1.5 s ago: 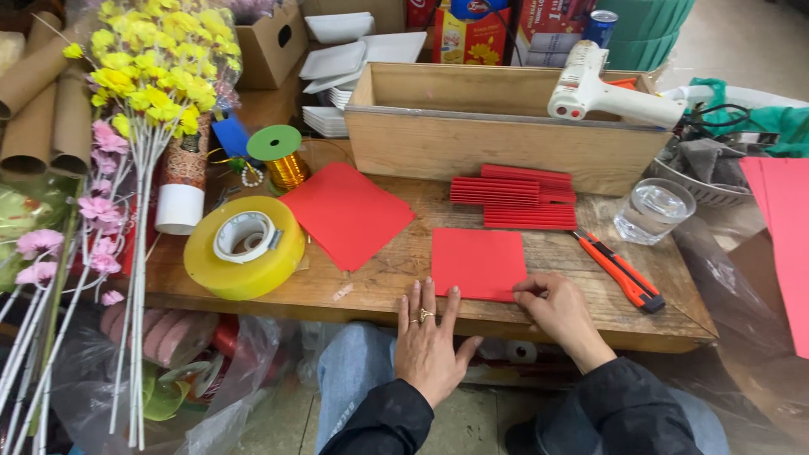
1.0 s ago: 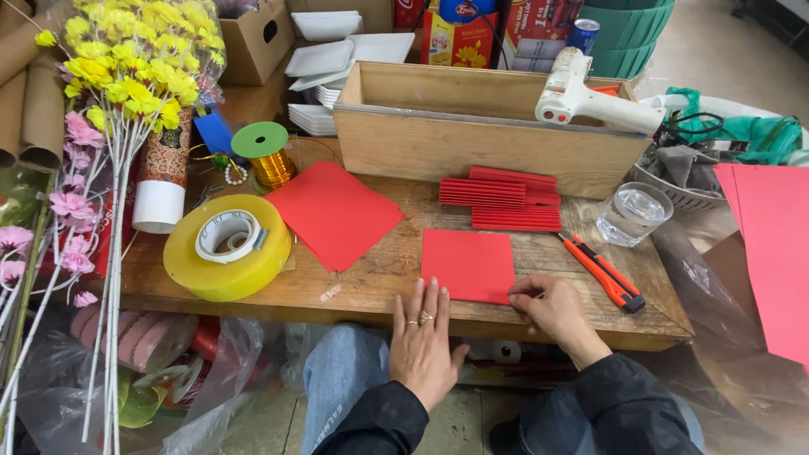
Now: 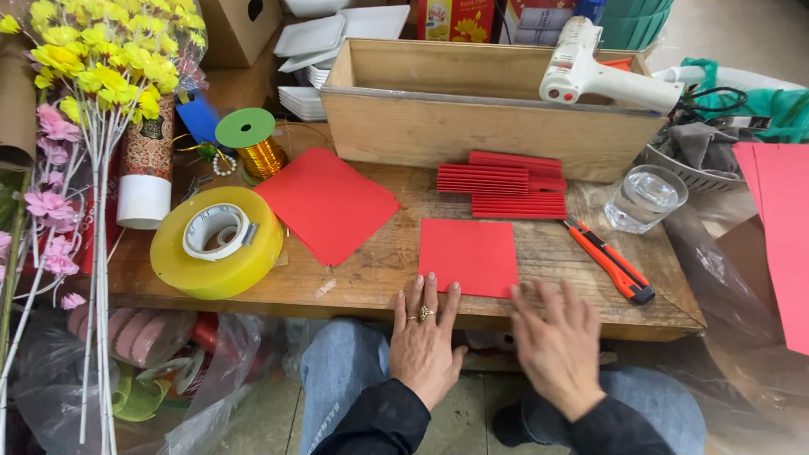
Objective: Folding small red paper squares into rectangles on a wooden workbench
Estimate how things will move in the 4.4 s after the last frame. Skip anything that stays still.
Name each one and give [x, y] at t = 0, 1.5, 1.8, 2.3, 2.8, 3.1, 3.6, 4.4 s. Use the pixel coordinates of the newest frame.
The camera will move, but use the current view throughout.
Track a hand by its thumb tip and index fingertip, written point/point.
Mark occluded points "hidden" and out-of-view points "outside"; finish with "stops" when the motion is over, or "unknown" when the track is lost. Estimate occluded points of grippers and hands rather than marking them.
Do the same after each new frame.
red paper square with pleated edge: [468, 258] [428, 288] [461, 296] [477, 292] [492, 287] [466, 277] [468, 284] [466, 265]
left hand: [464, 350]/[457, 285] [422, 320]/[429, 321] [449, 346]/[459, 341] [479, 354]/[487, 352] [479, 350]/[480, 375] [437, 324]/[438, 290] [439, 323]/[455, 292] [444, 297]/[449, 295]
right hand: [514, 320]/[511, 290] [528, 350]/[525, 327] [519, 352]/[510, 355] [518, 357]/[510, 358] [507, 356]/[487, 356] [527, 358]/[538, 336] [521, 318]/[506, 299] [499, 293]/[496, 288]

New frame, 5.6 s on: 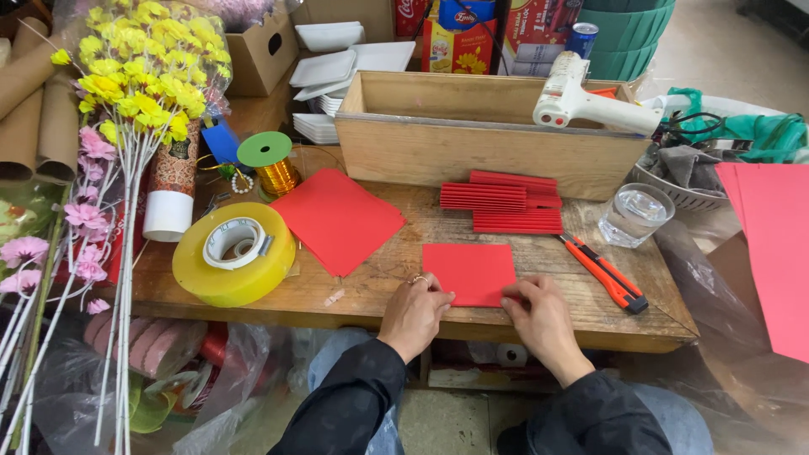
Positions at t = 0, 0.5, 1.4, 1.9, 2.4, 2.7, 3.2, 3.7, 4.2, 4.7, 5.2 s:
red paper square with pleated edge: [469, 274] [469, 275] [469, 272] [470, 273] [454, 285] [431, 304] [485, 315] [484, 314] [468, 306] [498, 362] [499, 399]
left hand: [447, 309]/[451, 306] [488, 354]/[473, 297] [492, 365]/[476, 296] [473, 357]/[446, 295] [438, 355]/[398, 328] [421, 327]/[426, 338] [458, 352]/[468, 349] [467, 358]/[475, 357] [450, 347]/[452, 346] [484, 377]/[490, 353] [497, 397]/[511, 375]
right hand: [505, 304]/[506, 294] [532, 301]/[532, 283] [522, 327]/[517, 296] [522, 328]/[519, 299] [511, 336]/[505, 304] [505, 355]/[503, 323] [516, 359]/[512, 356] [517, 363]/[512, 361] [532, 363]/[532, 344] [512, 371]/[516, 324] [513, 412]/[508, 402]

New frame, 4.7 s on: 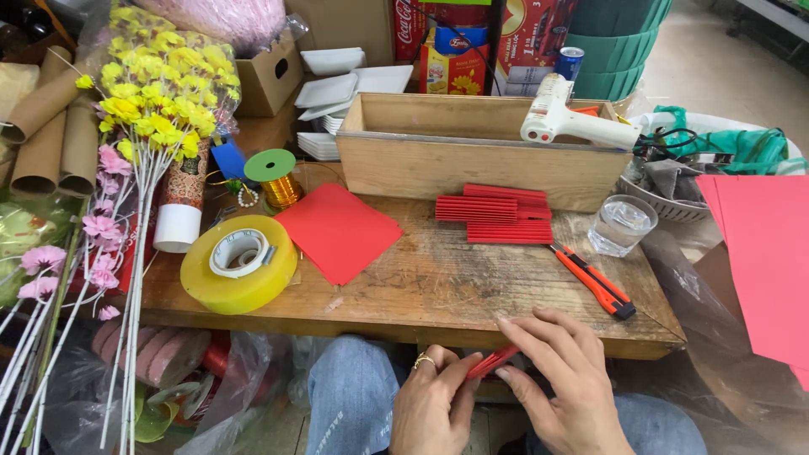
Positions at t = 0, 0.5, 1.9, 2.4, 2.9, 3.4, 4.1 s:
red paper square with pleated edge: [490, 363] [490, 397] [475, 423] [461, 287] [461, 283] stops
left hand: [478, 379]/[484, 356] [489, 396]/[502, 376] [459, 391]/[456, 382] [439, 312]/[433, 321] [450, 310]/[455, 308] stops
right hand: [503, 371]/[505, 325] [502, 408]/[498, 398] [521, 411]/[514, 406] [482, 321]/[477, 308] [479, 315]/[479, 312] [485, 303]/[482, 297] [491, 305]/[491, 299]

